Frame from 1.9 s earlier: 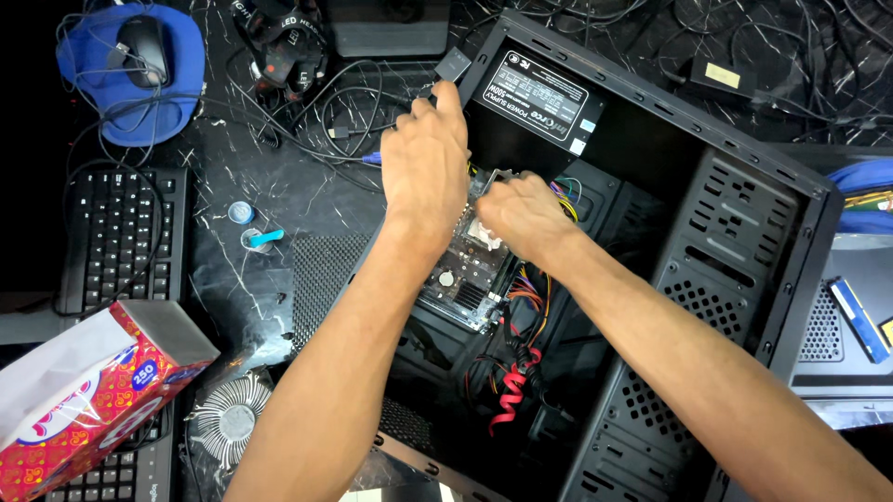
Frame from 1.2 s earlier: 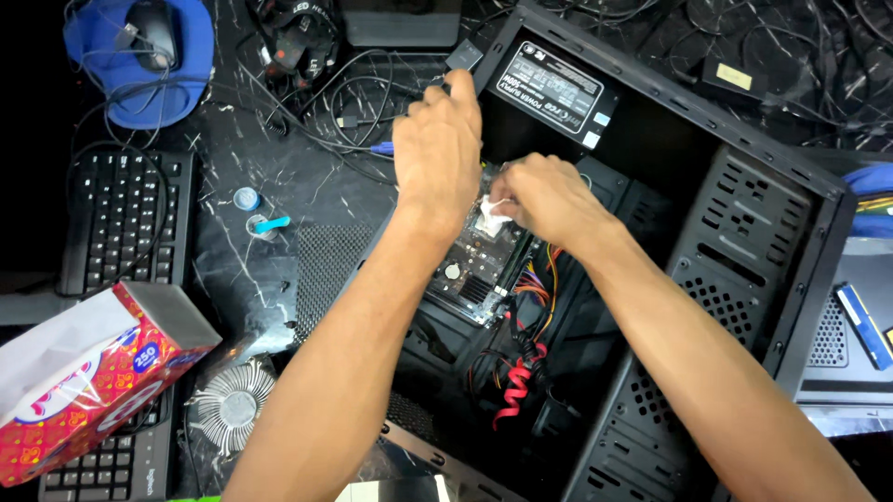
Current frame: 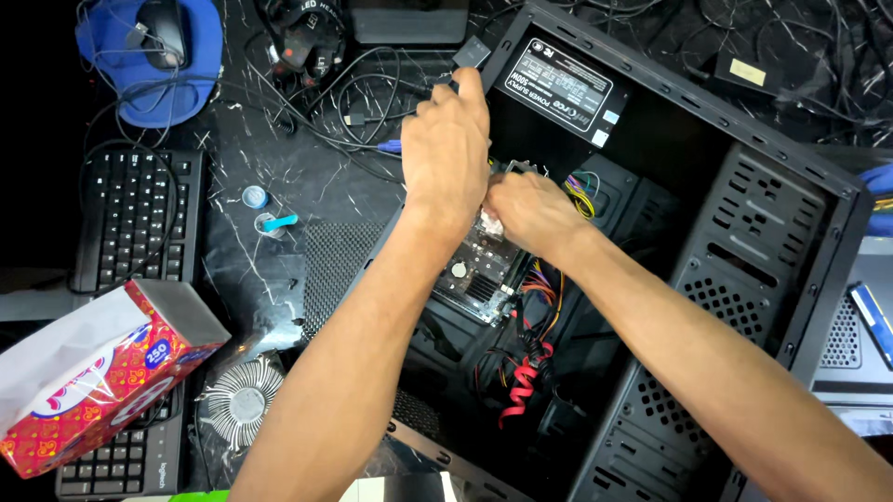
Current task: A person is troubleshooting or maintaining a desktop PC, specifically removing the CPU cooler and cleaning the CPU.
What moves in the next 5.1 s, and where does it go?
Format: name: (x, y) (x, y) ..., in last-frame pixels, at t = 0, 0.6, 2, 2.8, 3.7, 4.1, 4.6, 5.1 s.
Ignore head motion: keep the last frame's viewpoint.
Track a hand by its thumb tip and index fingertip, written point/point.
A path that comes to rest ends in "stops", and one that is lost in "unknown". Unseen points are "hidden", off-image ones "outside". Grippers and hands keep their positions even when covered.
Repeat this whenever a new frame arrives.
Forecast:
crumpled white tissue: (490, 220) (492, 224) (705, 210) (816, 344) (799, 346) stops
left hand: (484, 148)/(455, 79) (483, 148)/(456, 79) (518, 93)/(535, 25) (570, 231)/(562, 245) (483, 220)/(506, 209) (481, 223)/(504, 210) (484, 219)/(502, 210) (488, 218)/(504, 211)
right hand: (515, 212)/(505, 220) (523, 217)/(512, 224) (736, 223)/(729, 207) (841, 373)/(865, 365) (531, 234)/(530, 220) (515, 229)/(523, 212) (505, 236)/(520, 218) (507, 231)/(522, 217)

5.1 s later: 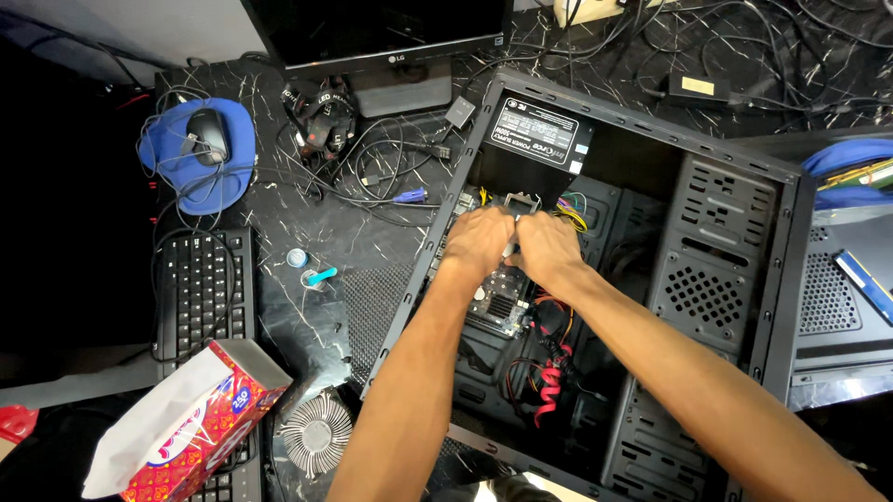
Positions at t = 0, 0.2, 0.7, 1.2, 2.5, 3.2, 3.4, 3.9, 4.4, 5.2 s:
square CPU with silver lid and gold underside: (509, 250) (509, 247) (510, 249) (509, 248) (507, 246) (566, 277) (692, 395) hidden hidden hidden
left hand: (494, 251)/(506, 242) (497, 255)/(506, 240) (495, 258)/(510, 238) (492, 262)/(503, 240) (490, 262)/(499, 240) (546, 297)/(548, 265) (673, 431)/(682, 384) unknown
right hand: (511, 260)/(522, 246) (510, 261)/(522, 247) (510, 263)/(521, 235) (512, 263)/(521, 238) (512, 261)/(518, 242) (570, 303)/(589, 270) (694, 425)/(713, 370) unknown

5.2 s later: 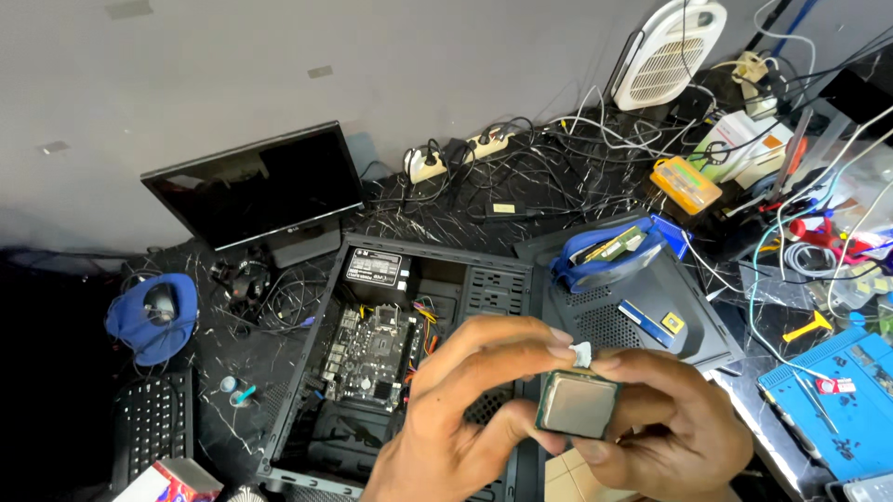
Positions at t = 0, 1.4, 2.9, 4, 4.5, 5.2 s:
square CPU with silver lid and gold underside: (579, 404) (691, 471) (674, 418) (721, 468) (741, 492) (686, 466)
left hand: (538, 390)/(566, 355) (655, 455)/(698, 429) (691, 447)/(701, 393) outside/(762, 428) outside/(777, 452) outside/(738, 455)
right hand: (579, 441)/(612, 361) (671, 483)/(710, 411) (639, 401)/(655, 356) unknown

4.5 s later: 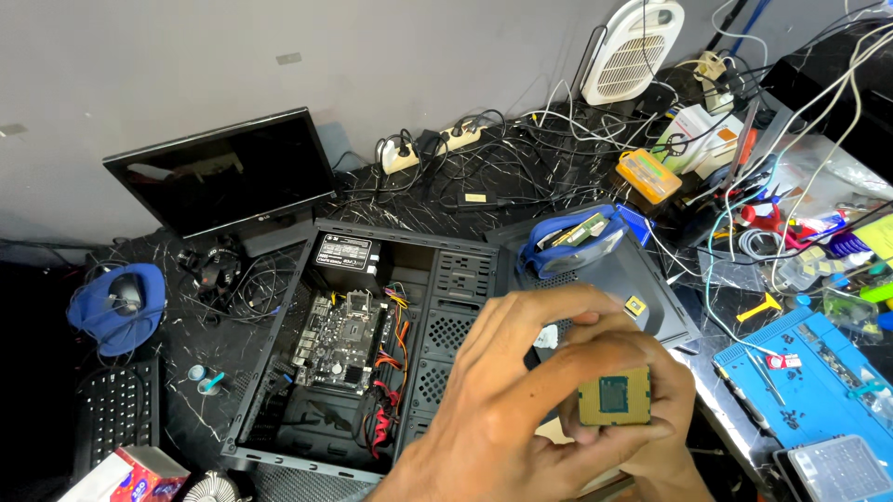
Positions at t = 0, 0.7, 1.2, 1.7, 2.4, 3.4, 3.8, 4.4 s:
square CPU with silver lid and gold underside: (614, 395) (588, 393) (536, 408) (510, 411) (540, 389) (586, 420) (747, 452) (737, 426)
left hand: (658, 418)/(641, 355) (627, 432)/(613, 363) (552, 432)/(535, 369) (500, 415)/(502, 379) (527, 398)/(536, 354) (577, 427)/(591, 388) (747, 470)/(739, 420) (765, 451)/(735, 407)

